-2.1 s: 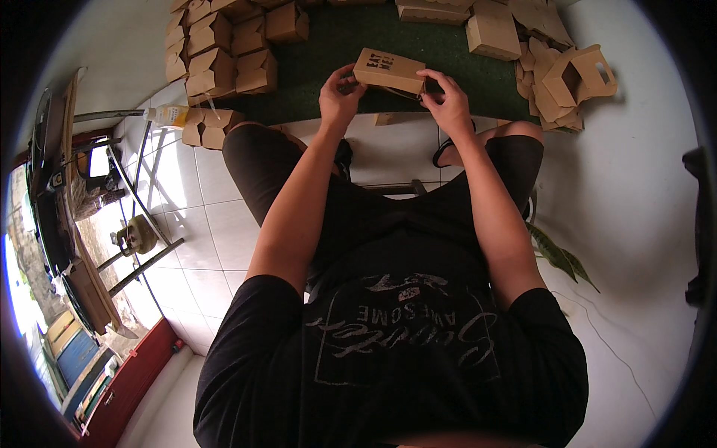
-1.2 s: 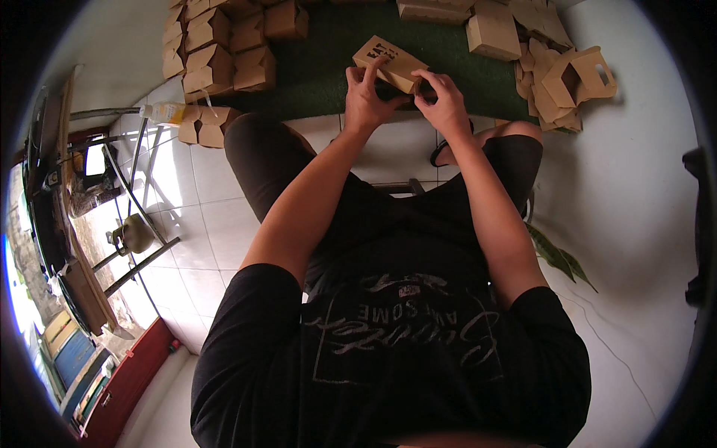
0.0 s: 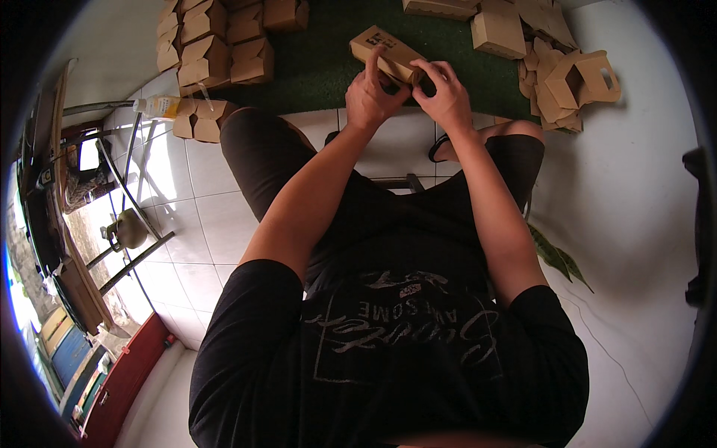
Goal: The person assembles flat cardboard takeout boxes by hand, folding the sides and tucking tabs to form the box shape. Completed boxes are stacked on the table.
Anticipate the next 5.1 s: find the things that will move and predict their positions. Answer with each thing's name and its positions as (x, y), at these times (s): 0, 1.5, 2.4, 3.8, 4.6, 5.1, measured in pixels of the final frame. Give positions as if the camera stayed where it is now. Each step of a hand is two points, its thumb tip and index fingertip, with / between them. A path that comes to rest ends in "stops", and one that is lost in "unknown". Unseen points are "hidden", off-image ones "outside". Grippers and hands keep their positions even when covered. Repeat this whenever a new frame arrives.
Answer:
folded cardboard EAT ME box: (388, 55) (402, 42) (393, 46) (401, 90) (395, 104) (390, 106)
left hand: (406, 88)/(382, 47) (407, 70)/(401, 52) (395, 66)/(387, 55) (375, 90)/(369, 76) (390, 127)/(376, 71) (381, 107)/(367, 78)
right hand: (417, 86)/(414, 62) (413, 77)/(429, 56) (404, 79)/(412, 50) (439, 86)/(441, 59) (424, 90)/(418, 77) (417, 89)/(418, 79)

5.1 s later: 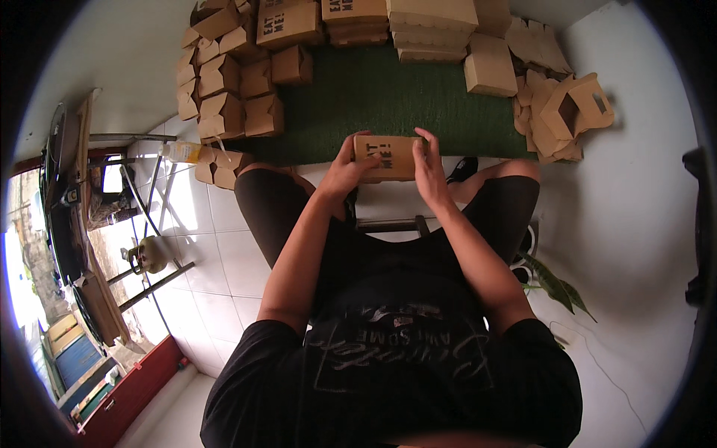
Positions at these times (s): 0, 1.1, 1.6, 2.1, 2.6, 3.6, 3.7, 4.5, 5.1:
folded cardboard EAT ME box: (388, 158) (363, 139) (299, 21) (339, 73) (335, 59) stops
left hand: (380, 159)/(368, 131) (358, 139)/(359, 105) (298, 86)/(310, 85) (325, 95)/(330, 98) (339, 103)/(340, 106) (393, 149)/(395, 138) (397, 154)/(400, 141) (379, 133)/(372, 136) (380, 134)/(373, 137)
right hand: (412, 140)/(415, 128) (369, 171)/(363, 127) (322, 45)/(304, 0) (359, 98)/(346, 68) (353, 79)/(340, 58) (489, 71)/(490, 69) (501, 68)/(503, 67) (505, 60)/(505, 54) (533, 56)/(530, 48)

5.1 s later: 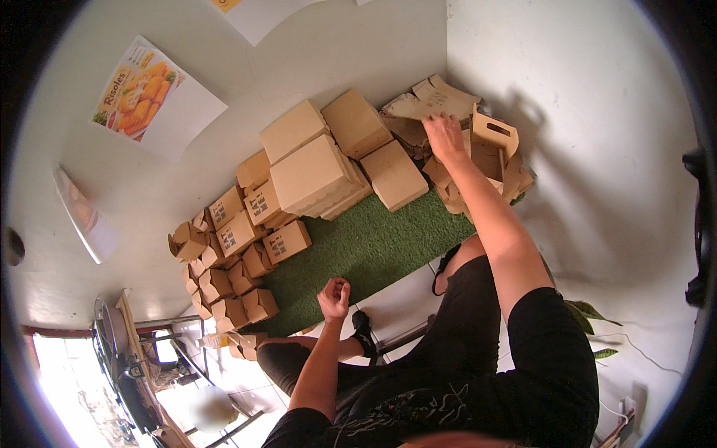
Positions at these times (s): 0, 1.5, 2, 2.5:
flat cardboard box blank: (431, 102) (343, 280) (347, 276) (348, 275)
left hand: (347, 282)/(345, 285) (316, 291)/(297, 276) (351, 299)/(333, 265) (365, 303)/(342, 262)
right hand: (431, 125)/(426, 118) (371, 264)/(359, 241) (379, 248)/(371, 219) (372, 254)/(364, 231)

